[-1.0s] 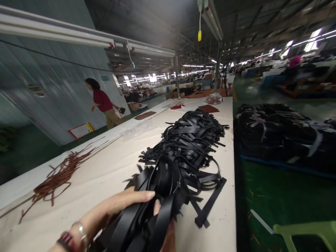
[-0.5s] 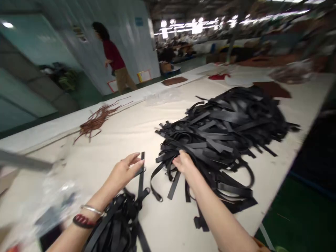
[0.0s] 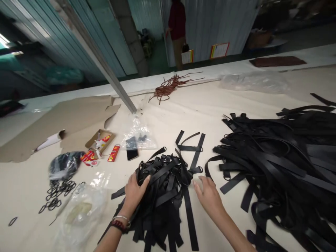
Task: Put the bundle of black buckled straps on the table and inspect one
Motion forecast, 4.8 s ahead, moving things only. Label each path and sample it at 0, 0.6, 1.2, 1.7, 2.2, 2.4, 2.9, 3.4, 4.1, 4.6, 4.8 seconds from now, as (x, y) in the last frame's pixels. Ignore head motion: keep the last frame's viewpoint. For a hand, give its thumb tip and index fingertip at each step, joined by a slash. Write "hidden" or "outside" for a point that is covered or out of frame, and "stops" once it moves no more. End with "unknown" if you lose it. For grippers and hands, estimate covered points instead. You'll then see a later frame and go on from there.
bundle of black buckled straps: (160, 196) (157, 189) (157, 193) (163, 196) (166, 199) (164, 201) stops
black strap with buckle: hidden hidden (197, 161) (197, 161) (197, 161) (198, 160) (202, 183) (201, 191) (201, 188) (206, 199) (217, 208)
left hand: (147, 177)/(137, 172) (144, 188)/(136, 178) (153, 180)/(151, 179) (161, 188)/(156, 185) (160, 190)/(150, 188) (160, 190)/(150, 186) (159, 191)/(149, 185) (160, 191)/(149, 183) (157, 190)/(150, 180) (194, 186)/(210, 189) (205, 187)/(217, 188)
right hand: (196, 181)/(196, 179) (184, 152)/(185, 148) (165, 179)/(174, 179) (167, 186)/(173, 181) (202, 174)/(196, 171) (197, 169)/(191, 168) (205, 186)/(207, 183) (208, 198)/(205, 194) (203, 187)/(206, 191) (215, 201)/(216, 210) (227, 213)/(226, 223)

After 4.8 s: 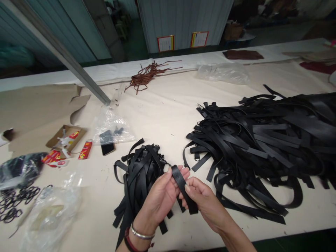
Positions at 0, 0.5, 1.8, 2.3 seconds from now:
black strap with buckle: (181, 182) (212, 187) (191, 213) (167, 207)
left hand: (171, 167)/(181, 166) (207, 177)/(216, 176) (193, 213)/(196, 200) (167, 200)/(172, 195)
right hand: (184, 183)/(184, 192) (222, 198)/(216, 195) (192, 215)/(183, 215) (175, 195)/(176, 203)

